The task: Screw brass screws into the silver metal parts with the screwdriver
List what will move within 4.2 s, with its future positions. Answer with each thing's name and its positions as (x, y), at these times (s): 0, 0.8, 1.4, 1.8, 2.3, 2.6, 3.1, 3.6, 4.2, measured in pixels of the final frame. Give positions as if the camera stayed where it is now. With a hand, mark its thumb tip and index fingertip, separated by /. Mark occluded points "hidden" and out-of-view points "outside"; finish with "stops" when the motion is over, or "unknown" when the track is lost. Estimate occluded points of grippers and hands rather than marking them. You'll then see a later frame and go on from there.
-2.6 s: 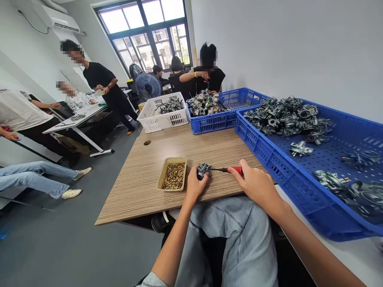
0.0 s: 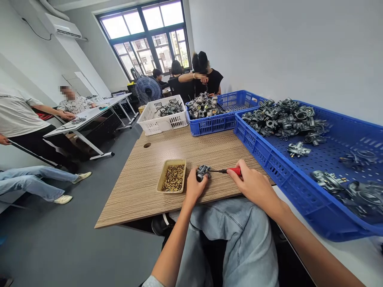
right hand: (230, 171)/(236, 172) (232, 171)/(238, 174) (229, 174)/(233, 173) (229, 171)/(234, 172) (230, 172)/(235, 172) (230, 172)/(235, 172) (229, 172)/(234, 172) (229, 175)/(231, 173) (227, 175)/(228, 170)

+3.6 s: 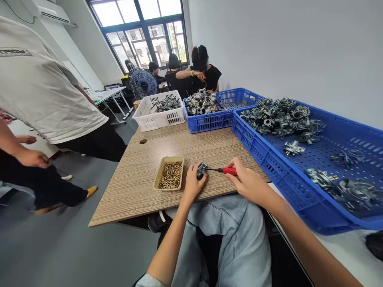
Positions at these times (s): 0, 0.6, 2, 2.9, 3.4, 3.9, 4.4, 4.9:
red-handled screwdriver: (223, 170) (221, 169) (222, 170) (229, 164) (237, 180) (255, 214) (227, 166) (225, 169)
right hand: (228, 174)/(229, 171) (225, 173)/(227, 168) (229, 174)/(229, 170) (230, 165)/(227, 165) outside (246, 214)/(229, 192) (234, 170)/(226, 167) (231, 172)/(225, 170)

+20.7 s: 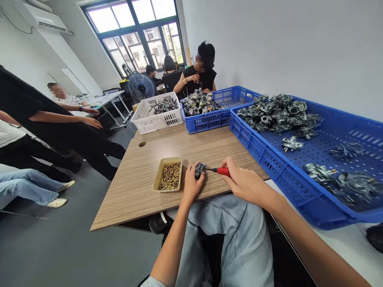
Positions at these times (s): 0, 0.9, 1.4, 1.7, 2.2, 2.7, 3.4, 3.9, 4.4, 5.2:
right hand: (224, 175)/(223, 170) (224, 174)/(225, 169) (223, 171)/(227, 167) (222, 171)/(223, 168) (220, 168)/(224, 167) (217, 165)/(224, 166) (220, 163)/(228, 165) (218, 163)/(224, 161) (217, 163)/(223, 161) (221, 162)/(231, 165)

